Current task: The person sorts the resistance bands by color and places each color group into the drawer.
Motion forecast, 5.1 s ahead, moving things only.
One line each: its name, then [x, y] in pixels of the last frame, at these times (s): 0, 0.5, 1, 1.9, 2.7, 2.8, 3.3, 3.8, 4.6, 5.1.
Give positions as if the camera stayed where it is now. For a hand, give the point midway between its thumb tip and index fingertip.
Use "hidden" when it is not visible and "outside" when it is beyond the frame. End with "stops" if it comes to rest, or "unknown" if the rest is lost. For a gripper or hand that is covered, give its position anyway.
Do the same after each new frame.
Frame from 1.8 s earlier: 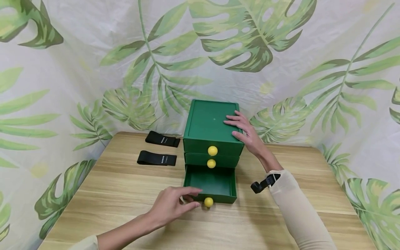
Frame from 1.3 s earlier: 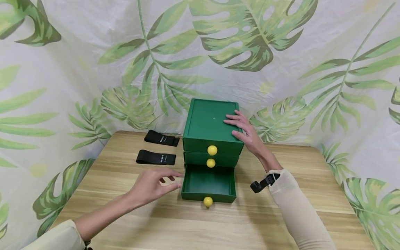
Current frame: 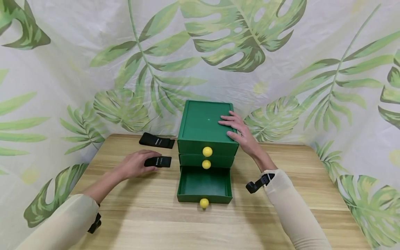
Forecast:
black resistance band: [156, 162] [158, 162] [158, 162] [156, 160] [154, 160] [153, 160] [157, 161] [166, 168] [187, 169] [196, 175]
left hand: [153, 161] [156, 161] [154, 162] [153, 160] [150, 158] [151, 157] [154, 159] [161, 165] [182, 169] [192, 175]

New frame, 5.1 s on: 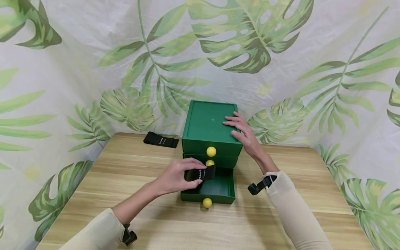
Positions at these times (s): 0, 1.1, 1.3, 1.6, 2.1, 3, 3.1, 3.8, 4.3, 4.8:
black resistance band: [201, 174] [209, 189] [208, 189] stops
left hand: [196, 175] [202, 184] [201, 184] [193, 182] [174, 172] [160, 147] [160, 146] [162, 144] stops

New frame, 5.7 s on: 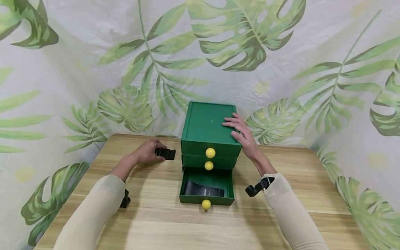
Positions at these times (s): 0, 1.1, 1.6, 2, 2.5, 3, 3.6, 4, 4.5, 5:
black resistance band: [163, 153] [162, 152] [162, 152] [161, 152] [159, 153] [158, 152] [161, 156] [165, 161] [175, 164] [186, 168]
left hand: [159, 153] [160, 153] [158, 155] [157, 155] [155, 154] [155, 153] [158, 157] [162, 163] [172, 166] [184, 171]

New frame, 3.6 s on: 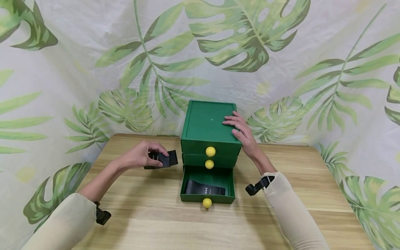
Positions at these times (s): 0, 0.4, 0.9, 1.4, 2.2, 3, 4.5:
black resistance band: [162, 160] [166, 165] [176, 169] [188, 173] [209, 183] stops
left hand: [159, 161] [163, 167] [174, 171] [186, 175] [202, 183] [204, 185] [198, 181]

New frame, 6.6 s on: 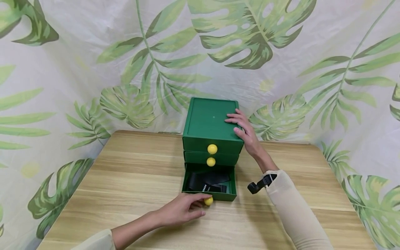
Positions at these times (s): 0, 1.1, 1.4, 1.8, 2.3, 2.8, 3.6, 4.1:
green drawer with yellow knob: [209, 185] [209, 182] [209, 180] [209, 179] [209, 177] [209, 175] [209, 172] [209, 170]
left hand: [202, 204] [203, 196] [203, 192] [203, 189] [203, 185] [202, 181] [202, 173] [201, 172]

